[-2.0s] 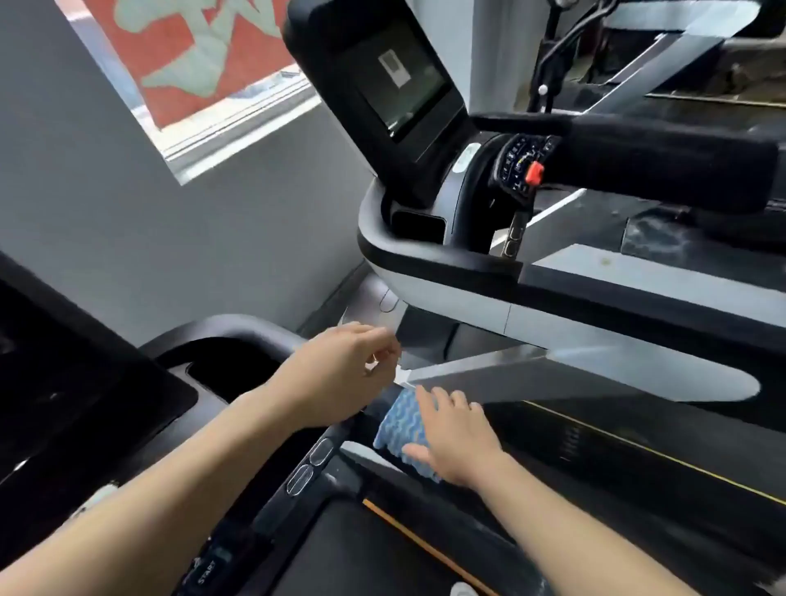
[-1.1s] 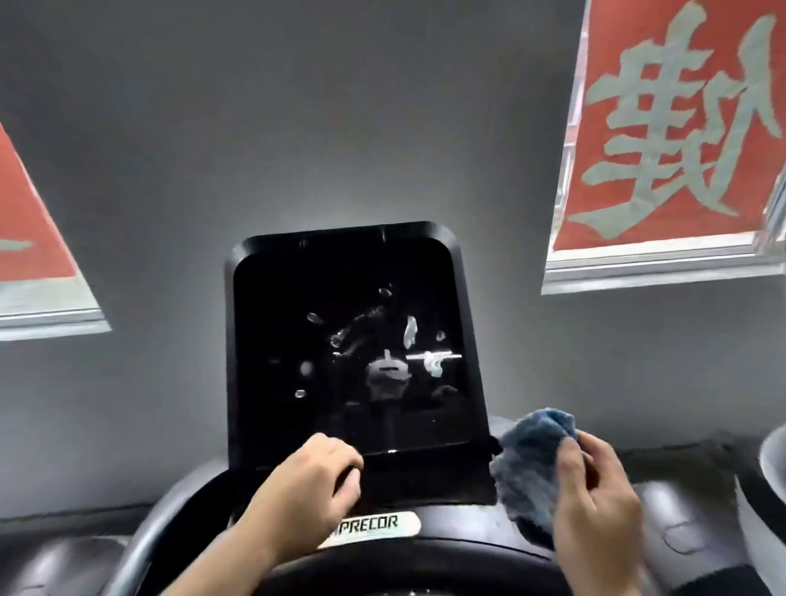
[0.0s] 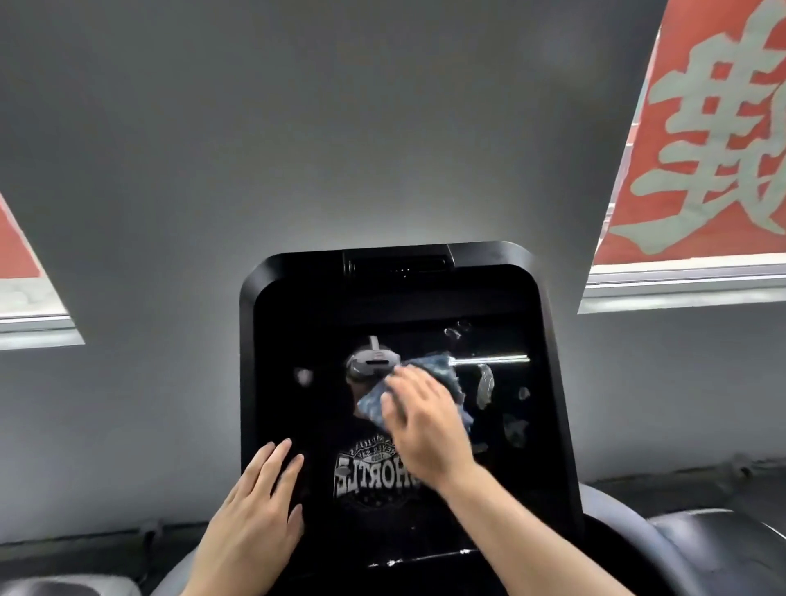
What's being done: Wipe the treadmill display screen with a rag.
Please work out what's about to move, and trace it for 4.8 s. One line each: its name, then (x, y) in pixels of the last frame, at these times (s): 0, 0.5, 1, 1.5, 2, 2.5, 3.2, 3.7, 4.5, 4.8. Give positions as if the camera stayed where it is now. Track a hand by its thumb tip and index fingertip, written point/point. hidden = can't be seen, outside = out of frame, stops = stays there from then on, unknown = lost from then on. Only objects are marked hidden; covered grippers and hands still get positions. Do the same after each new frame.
blue cleaning rag: (415, 392) (495, 350) (458, 356) (366, 353) (433, 354) (406, 367) (310, 352) (319, 374) (354, 424) (358, 460)
left hand: (293, 517)/(289, 475) (294, 510)/(293, 466) (287, 506)/(290, 464) (281, 495)/(295, 460) (280, 491)/(292, 460) (282, 492)/(293, 461) (339, 383)/(339, 344) (337, 401)/(345, 364) (368, 469)/(385, 425) (362, 501)/(385, 464)
right hand: (387, 395)/(378, 388) (456, 356)/(488, 326) (454, 361)/(454, 333) (352, 379)/(347, 340) (416, 372)/(421, 332) (391, 393)/(394, 348) (556, 362)/(564, 346) (544, 359)/(550, 342) (537, 366)/(538, 333) (520, 363)/(518, 331)

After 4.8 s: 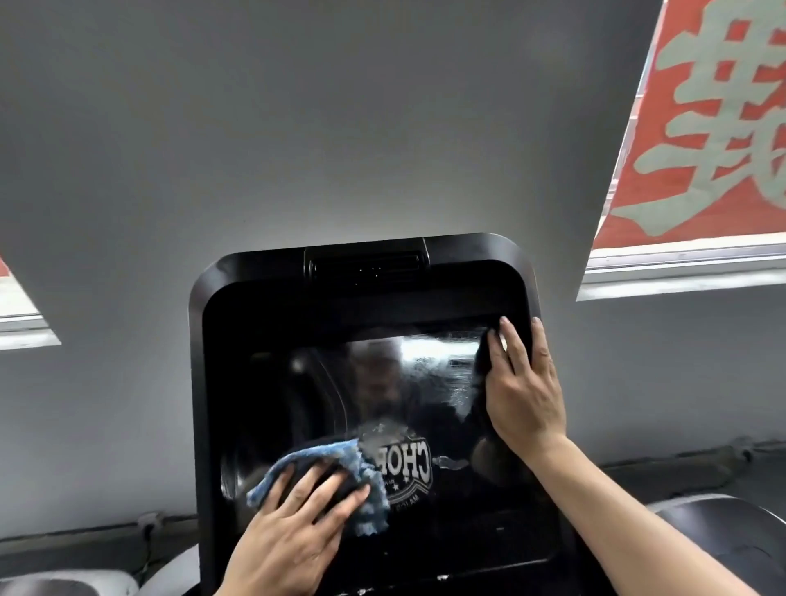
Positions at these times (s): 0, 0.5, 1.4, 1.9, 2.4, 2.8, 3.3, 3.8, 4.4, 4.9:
blue cleaning rag: (325, 483) (432, 482) (427, 483) (399, 485) (325, 503) (325, 494) (340, 452) (316, 416) (428, 362) (500, 406)
left hand: (329, 529)/(355, 486) (420, 545)/(451, 500) (419, 532)/(450, 491) (398, 541)/(424, 493) (331, 550)/(349, 501) (348, 537)/(357, 490) (330, 447)/(350, 416) (243, 430)/(255, 383) (242, 431)/(247, 384) (248, 426)/(254, 383)
right hand: (506, 372)/(504, 336) (501, 371)/(499, 338) (499, 380)/(497, 341) (499, 380)/(497, 342) (501, 380)/(501, 341) (500, 382)/(500, 343) (409, 412)/(405, 375) (278, 441)/(281, 381) (396, 375)/(421, 323) (475, 414)/(499, 370)

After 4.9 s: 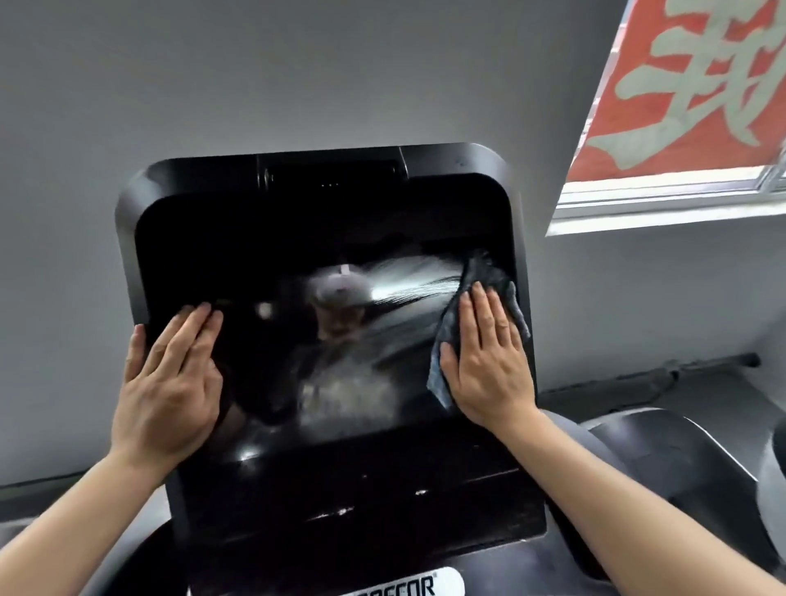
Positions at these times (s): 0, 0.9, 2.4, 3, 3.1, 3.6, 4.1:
blue cleaning rag: (478, 332) (497, 423) (453, 286) (434, 283) (432, 287) (420, 322) (395, 308)
right hand: (452, 341)/(478, 296) (483, 434)/(487, 396) (432, 299)/(455, 272) (412, 288)/(429, 254) (402, 302)/(420, 264) (387, 353)/(406, 303) (359, 340)/(375, 287)

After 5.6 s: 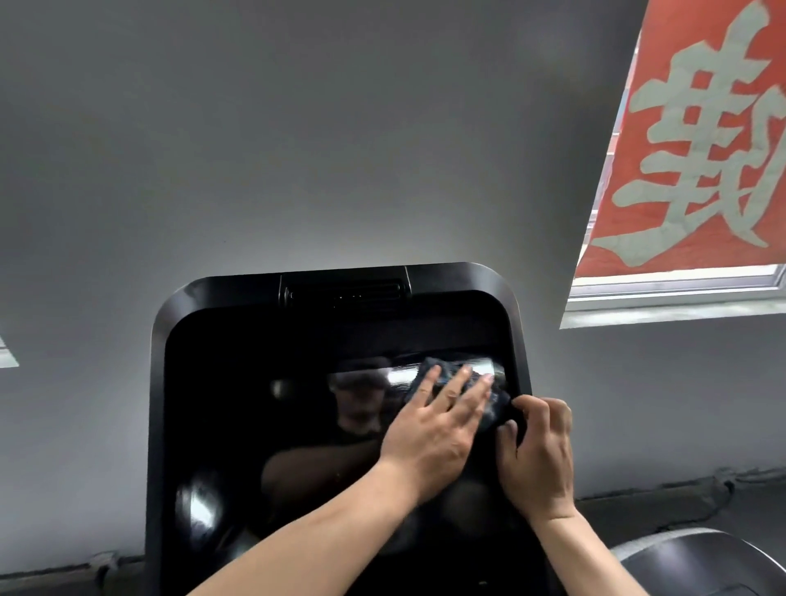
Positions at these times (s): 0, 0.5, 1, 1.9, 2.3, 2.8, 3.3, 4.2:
blue cleaning rag: (457, 393) (376, 384) (474, 364) (470, 405) (464, 444) (490, 359) (508, 591) (462, 413)
left hand: (464, 425)/(481, 387) (390, 414)/(390, 359) (492, 390)/(496, 346) (480, 439)/(496, 391) (488, 492)/(498, 438) (479, 355)/(485, 347) outside (453, 444)/(474, 407)
right hand: (514, 427)/(519, 406) (518, 430)/(518, 411) (507, 436)/(514, 403) (510, 433)/(529, 394) (524, 442)/(528, 398) (522, 446)/(527, 395) (527, 442)/(527, 398) (516, 434)/(531, 401)

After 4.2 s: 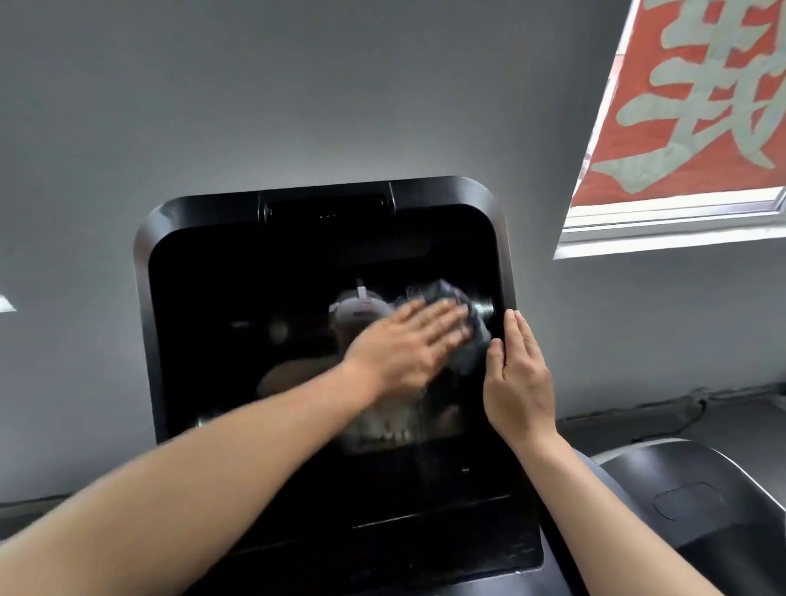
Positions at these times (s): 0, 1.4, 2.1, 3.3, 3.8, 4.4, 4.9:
blue cleaning rag: (447, 326) (417, 294) (398, 270) (411, 274) (220, 289) (234, 402) (221, 324)
left hand: (438, 354)/(459, 320) (185, 348)/(199, 343) (184, 347)/(195, 332) (163, 340)/(174, 325) (158, 332)/(165, 322) (150, 336)/(149, 327) (147, 337)/(150, 326)
right hand: (498, 343)/(514, 313) (402, 294)/(412, 282) (386, 272)/(392, 253) (396, 287)/(412, 255) (194, 318)/(183, 276) (212, 450)/(190, 399) (188, 364)/(185, 312)

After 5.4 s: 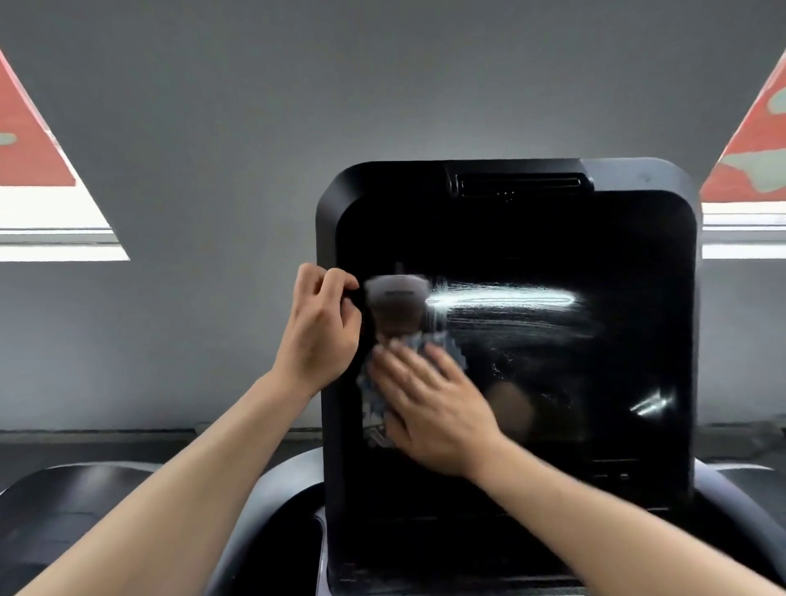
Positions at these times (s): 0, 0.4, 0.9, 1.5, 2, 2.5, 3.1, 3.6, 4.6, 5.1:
blue cleaning rag: (411, 370) (438, 361) (484, 285) (546, 314) (506, 416) (478, 420) (496, 444) (605, 445) (536, 475) (414, 495)
left hand: (339, 302)/(345, 286) (371, 317)/(362, 270) (374, 305)/(363, 265) (378, 307)/(363, 267) (381, 308)/(364, 267) (387, 319)/(368, 275) (511, 467)/(507, 418) (626, 513)/(633, 465) (575, 554)/(562, 487) (417, 527)/(430, 490)
right hand: (387, 409)/(378, 357) (404, 400)/(407, 344) (451, 317)/(461, 260) (520, 334)/(531, 284) (482, 448)/(483, 395) (439, 455)/(463, 395) (560, 500)/(540, 449) (665, 529)/(655, 486) (670, 457)/(705, 414) (650, 482)/(677, 432)

